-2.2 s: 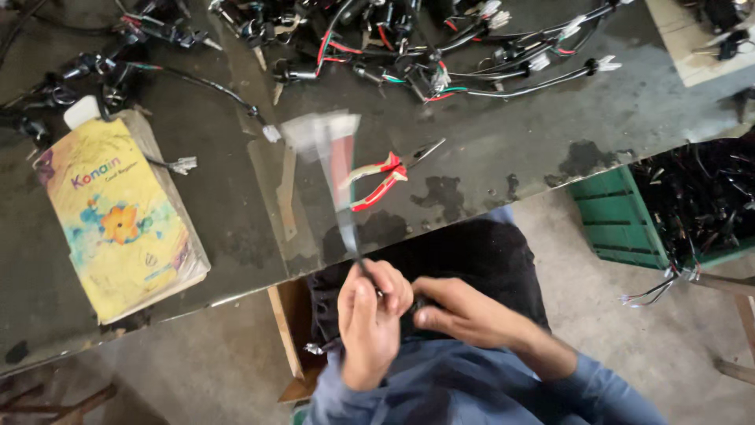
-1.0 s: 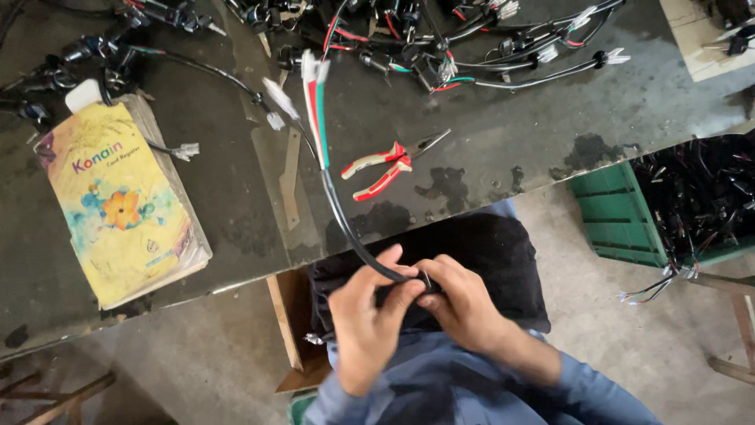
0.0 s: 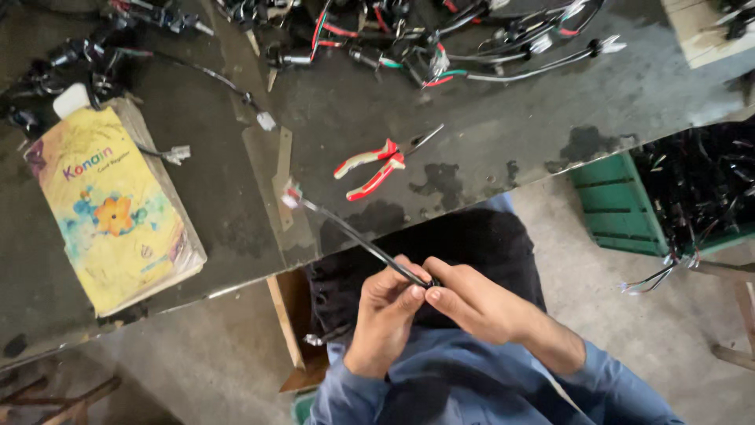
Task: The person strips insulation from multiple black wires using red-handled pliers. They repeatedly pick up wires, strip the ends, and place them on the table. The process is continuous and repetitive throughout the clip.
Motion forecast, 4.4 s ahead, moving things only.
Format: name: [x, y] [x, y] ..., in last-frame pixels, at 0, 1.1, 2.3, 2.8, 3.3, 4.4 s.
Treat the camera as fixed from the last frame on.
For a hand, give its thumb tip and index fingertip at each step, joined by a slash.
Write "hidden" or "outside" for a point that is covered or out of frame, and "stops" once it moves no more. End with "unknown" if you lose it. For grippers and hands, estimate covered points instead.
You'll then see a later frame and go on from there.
red-handled pliers: [387, 161] [422, 279] [422, 290] [379, 262] [369, 190] [369, 190]
black wire harness with key switch: [363, 242] [381, 220] [364, 276] hidden hidden hidden
black wire harness with key switch: [505, 79] [505, 79] [505, 79] [505, 79] [515, 188] [343, 285]
left hand: [422, 292]/[427, 284] [435, 297]/[426, 282] [430, 289]/[427, 268] [392, 271]/[374, 257] [421, 255]/[419, 224] [360, 294]/[390, 292]
right hand: [433, 296]/[433, 295] [446, 281]/[437, 245] [457, 317]/[454, 295] [513, 185]/[518, 167] [482, 233]/[477, 221] [411, 298]/[416, 279]

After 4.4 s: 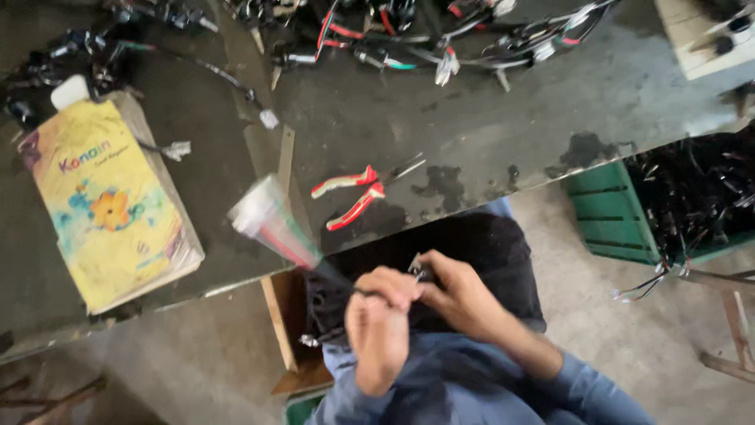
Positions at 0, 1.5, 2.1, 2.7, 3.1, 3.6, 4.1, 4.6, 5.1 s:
red-handled pliers: [367, 187] [369, 219] [393, 281] [398, 297] [402, 283] [294, 177] stops
black wire harness with key switch: [340, 283] [437, 175] [436, 184] [375, 242] [372, 213] [408, 199] [351, 267] [412, 230] [390, 207]
left hand: [357, 292]/[387, 290] [373, 231]/[358, 221] [382, 288]/[373, 281] [377, 304]/[374, 294] [383, 292]/[374, 286] [383, 235]/[364, 195] [382, 273]/[397, 280] [424, 281]/[415, 265] [419, 288]/[398, 254]
right hand: [408, 296]/[412, 277] [454, 259]/[441, 262] [428, 282]/[442, 257] [449, 316]/[445, 313] [427, 281]/[437, 278] [467, 286]/[456, 273] [429, 303]/[422, 294] [431, 294]/[426, 268] [426, 296]/[422, 272]

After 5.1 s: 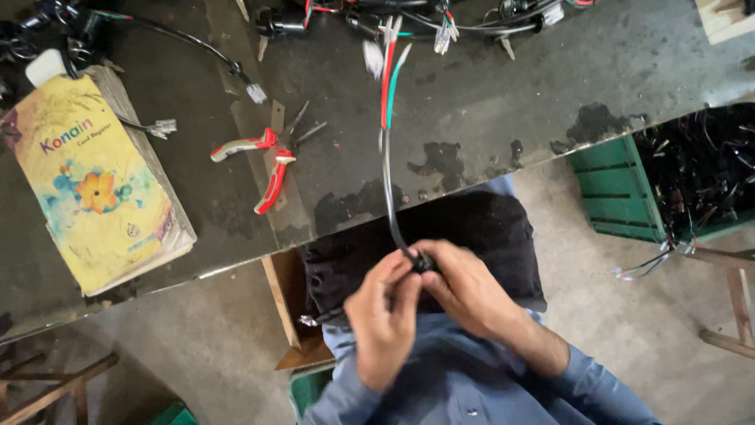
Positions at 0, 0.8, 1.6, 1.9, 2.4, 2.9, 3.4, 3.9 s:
red-handled pliers: [274, 150] [274, 150] [421, 264] [408, 272] [411, 277] [423, 274] [407, 265] [354, 117]
black wire harness with key switch: [388, 189] [362, 249] [372, 214] [381, 196] [378, 197] [373, 263] [377, 201] hidden
left hand: [416, 272]/[396, 238] [439, 293]/[437, 275] [433, 270]/[429, 248] [420, 282]/[412, 266] [420, 281]/[409, 268] [434, 273]/[426, 250] [421, 268]/[404, 259] [323, 14]/outside
right hand: [424, 280]/[421, 255] [448, 287]/[436, 283] [450, 272]/[433, 239] [436, 259]/[429, 229] [442, 258]/[439, 230] [454, 305]/[458, 282] [450, 251]/[452, 237] [413, 272]/[420, 244]

